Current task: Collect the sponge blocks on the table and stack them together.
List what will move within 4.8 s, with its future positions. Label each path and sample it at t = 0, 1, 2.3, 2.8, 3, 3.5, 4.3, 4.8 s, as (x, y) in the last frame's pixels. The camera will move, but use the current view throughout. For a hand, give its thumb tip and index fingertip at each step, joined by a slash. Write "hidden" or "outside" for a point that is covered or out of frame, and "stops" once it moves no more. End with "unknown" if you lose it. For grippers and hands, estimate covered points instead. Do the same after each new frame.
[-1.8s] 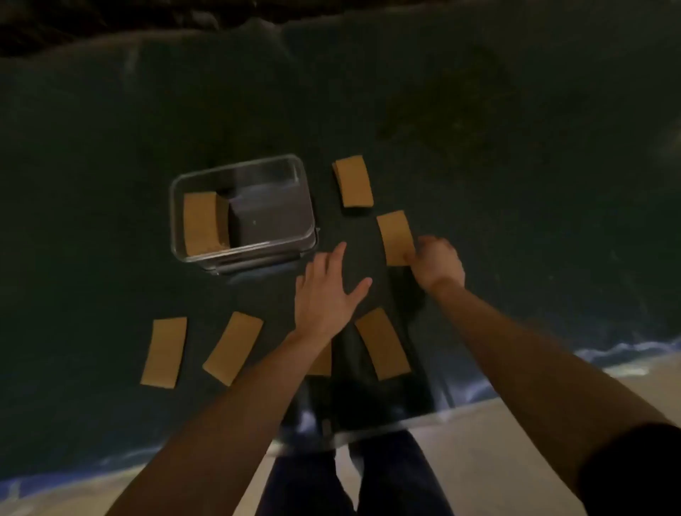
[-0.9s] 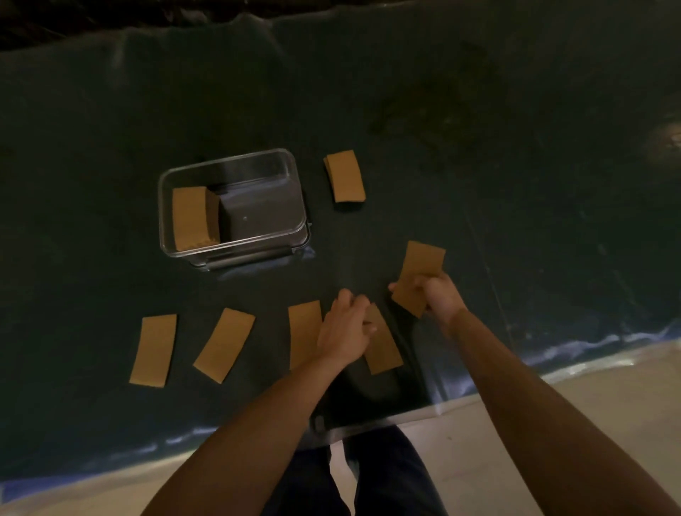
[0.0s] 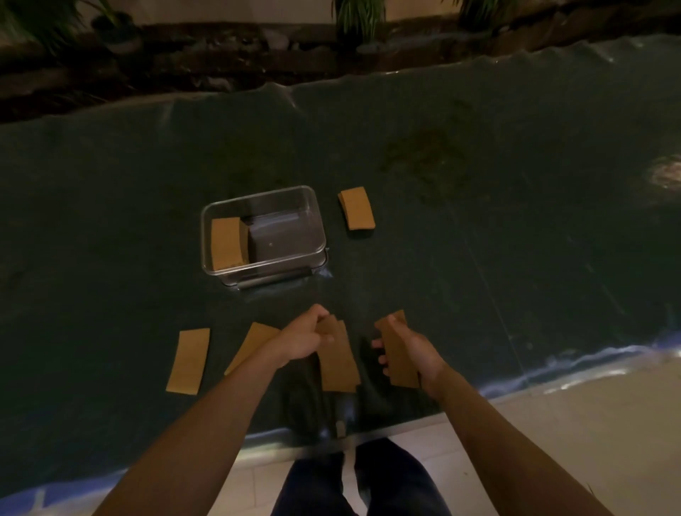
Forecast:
tan sponge block: (398, 349) (351, 327) (338, 315) (310, 322) (301, 325) (291, 333) (300, 330) (310, 314)
tan sponge block: (251, 347) (251, 347) (252, 359) (182, 364) (176, 369) (230, 348) hidden hidden
tan sponge block: (188, 361) (188, 361) (188, 361) (184, 368) (199, 357) (250, 348) hidden hidden
left hand: (331, 337)/(333, 325) (360, 375)/(363, 267) (251, 366)/(263, 316) (193, 348)/(206, 319) (178, 351)/(189, 320) (232, 329)/(240, 314) (304, 335)/(296, 263) (310, 365)/(322, 265)
right hand: (387, 318)/(374, 332) (349, 270)/(315, 293) (348, 271)/(311, 305) (318, 277)/(285, 313) (308, 280)/(276, 316) (290, 288)/(269, 322) (304, 276)/(278, 309) (323, 250)/(291, 276)

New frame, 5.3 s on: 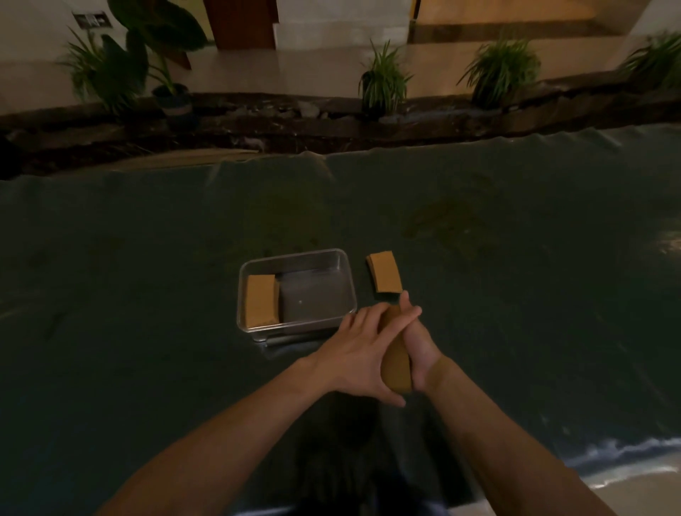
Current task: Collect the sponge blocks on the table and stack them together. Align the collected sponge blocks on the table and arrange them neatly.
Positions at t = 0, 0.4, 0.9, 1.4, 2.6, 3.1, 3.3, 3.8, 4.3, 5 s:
tan sponge block: (396, 353) (463, 311) (433, 273) (400, 267) hidden hidden hidden hidden hidden hidden
stack of tan sponge blocks: (384, 272) (384, 272) hidden hidden (383, 272) (400, 272) (405, 285) (337, 339) (286, 404) (294, 404)
left hand: (406, 397)/(422, 303) (472, 348)/(487, 264) (444, 309)/(446, 235) (386, 269)/(382, 266) (377, 262)/(365, 270) (395, 275)/(391, 272) (399, 290)/(391, 283) (343, 363)/(320, 326) (279, 425)/(277, 391) (288, 423)/(284, 390)
right hand: (405, 290)/(364, 318) (468, 252)/(426, 283) (435, 265)/(430, 263) (411, 262)/(409, 260) (387, 268)/(392, 273) (404, 269)/(407, 263) (405, 288)/(408, 272) (342, 366)/(339, 329) (302, 424)/(292, 386) (301, 420)/(302, 387)

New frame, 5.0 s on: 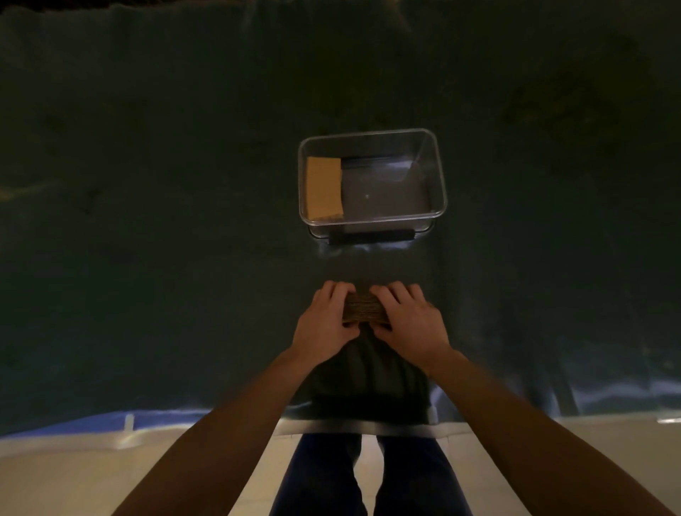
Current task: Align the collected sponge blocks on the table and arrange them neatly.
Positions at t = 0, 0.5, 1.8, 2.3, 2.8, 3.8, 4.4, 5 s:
stack of tan sponge blocks: (365, 309) (362, 309) (365, 312) (367, 311) (373, 310) (387, 311) (377, 308) (372, 289)
left hand: (358, 325)/(353, 293) (311, 297)/(288, 265) (321, 280)/(335, 270) (358, 308)/(344, 271) (367, 326)/(360, 286) (362, 327)/(361, 293) (367, 333)/(352, 273) (353, 306)/(356, 275)
right hand: (373, 325)/(374, 292) (372, 326)/(375, 294) (375, 332)/(376, 296) (373, 330)/(377, 298) (372, 324)/(378, 297) (397, 342)/(411, 287) (381, 326)/(390, 293) (380, 309)/(389, 274)

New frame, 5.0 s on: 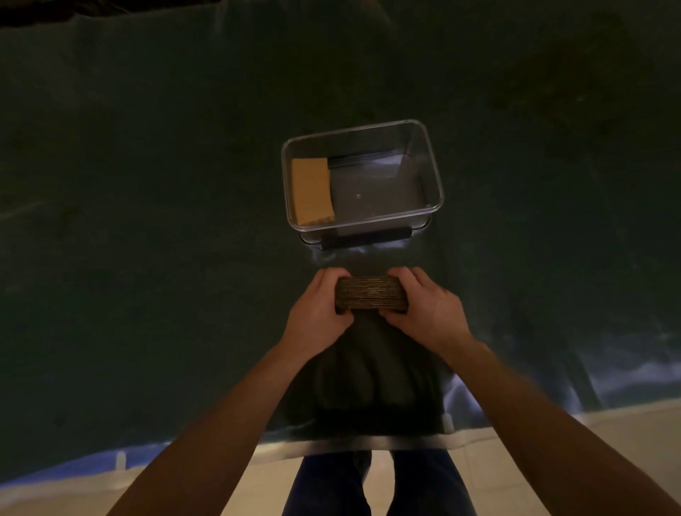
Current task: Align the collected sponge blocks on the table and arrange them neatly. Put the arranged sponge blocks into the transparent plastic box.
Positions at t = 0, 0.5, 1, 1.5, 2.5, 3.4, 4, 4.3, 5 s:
stack of tan sponge blocks: (371, 294) (372, 297) (371, 297) (365, 299) (377, 259) (433, 136) (402, 144) (393, 178) (406, 188)
left hand: (352, 313)/(352, 280) (352, 318)/(350, 281) (354, 317)/(351, 285) (355, 317)/(351, 285) (369, 233)/(360, 225) (434, 110)/(420, 118) (399, 133)/(387, 134) (395, 165)/(374, 164) (404, 180)/(397, 177)
right hand: (382, 314)/(387, 276) (387, 313)/(390, 278) (384, 316)/(388, 280) (371, 321)/(368, 280) (366, 248)/(385, 222) (438, 96)/(432, 105) (430, 106)/(420, 120) (431, 151)/(427, 151) (430, 149)/(428, 148)

